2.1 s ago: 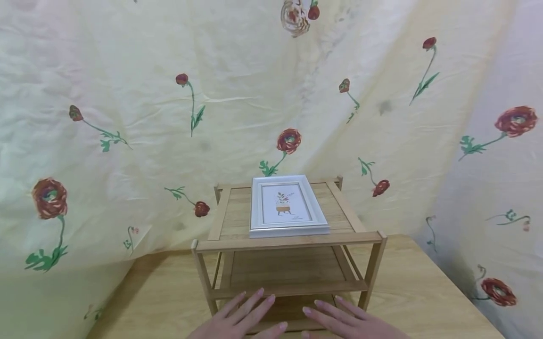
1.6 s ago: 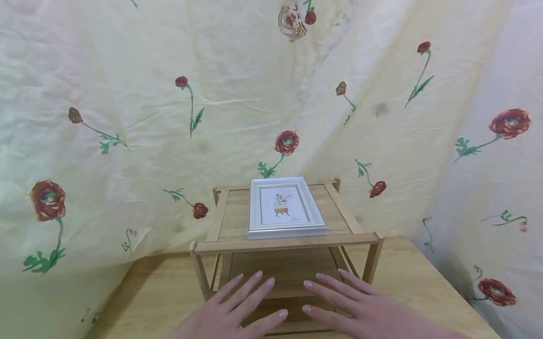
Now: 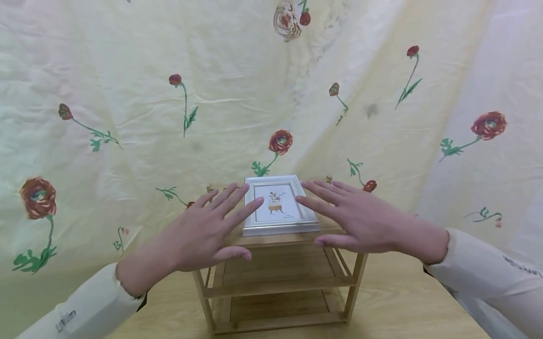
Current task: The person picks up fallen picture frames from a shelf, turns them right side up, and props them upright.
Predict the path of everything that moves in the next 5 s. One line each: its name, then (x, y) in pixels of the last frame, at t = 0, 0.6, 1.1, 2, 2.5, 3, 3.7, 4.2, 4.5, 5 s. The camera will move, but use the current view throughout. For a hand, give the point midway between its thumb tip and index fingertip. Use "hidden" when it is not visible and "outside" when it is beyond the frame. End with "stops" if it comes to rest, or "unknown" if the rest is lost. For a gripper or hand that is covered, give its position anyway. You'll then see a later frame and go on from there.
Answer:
left hand: (265, 228) (256, 194) (247, 172) (239, 180) (243, 187) (257, 191) (257, 199) stops
right hand: (315, 220) (311, 192) (306, 178) (315, 166) (316, 184) (307, 192) (308, 199) (307, 199) (308, 196) (310, 193)

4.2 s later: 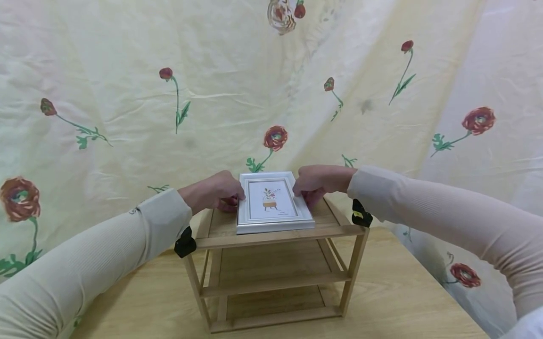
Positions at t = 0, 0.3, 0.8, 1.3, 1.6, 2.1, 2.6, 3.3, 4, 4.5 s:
white picture frame with plant print: (271, 201) (272, 200) (272, 196) (270, 184) (270, 177) (267, 166) stops
left hand: (253, 197) (254, 197) (255, 193) (251, 177) (245, 167) (243, 156) (245, 158) (248, 161) stops
right hand: (303, 195) (304, 193) (306, 190) (304, 179) (304, 171) (305, 153) (301, 153) (299, 155) (311, 127) (290, 117)

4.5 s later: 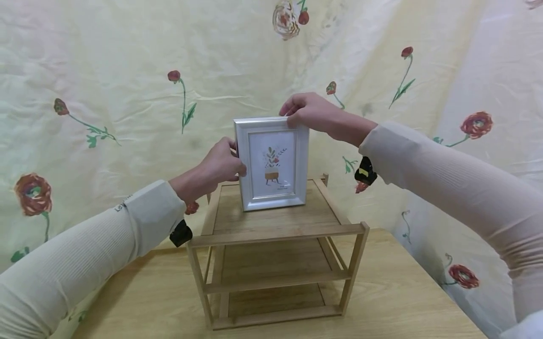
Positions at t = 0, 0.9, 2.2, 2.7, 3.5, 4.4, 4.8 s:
white picture frame with plant print: (272, 165) (272, 164) (271, 158) (272, 162) (276, 174) stops
left hand: (252, 162) (252, 162) (275, 157) (284, 160) (288, 174) (276, 173) (278, 176)
right hand: (293, 119) (269, 124) (277, 107) (275, 111) (283, 128) (287, 131) (288, 130)

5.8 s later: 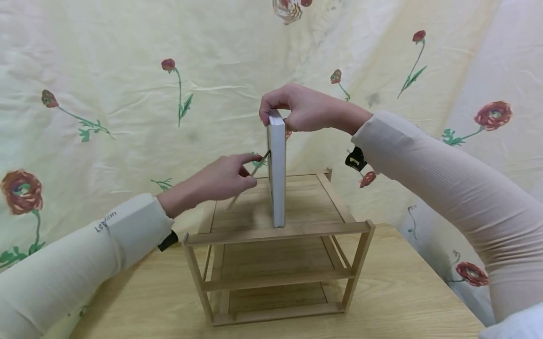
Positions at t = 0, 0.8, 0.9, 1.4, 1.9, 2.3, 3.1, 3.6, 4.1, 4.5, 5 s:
white picture frame with plant print: (277, 170) (277, 170) (277, 170) (276, 170) (276, 169) (276, 169) (272, 154) (273, 156) stops
left hand: (268, 169) (265, 169) (264, 167) (274, 165) (286, 168) (285, 168) (262, 154) (251, 150) (249, 152) stops
right hand: (287, 125) (288, 124) (287, 124) (285, 125) (287, 124) (286, 124) (273, 110) (268, 112) (265, 113) stops

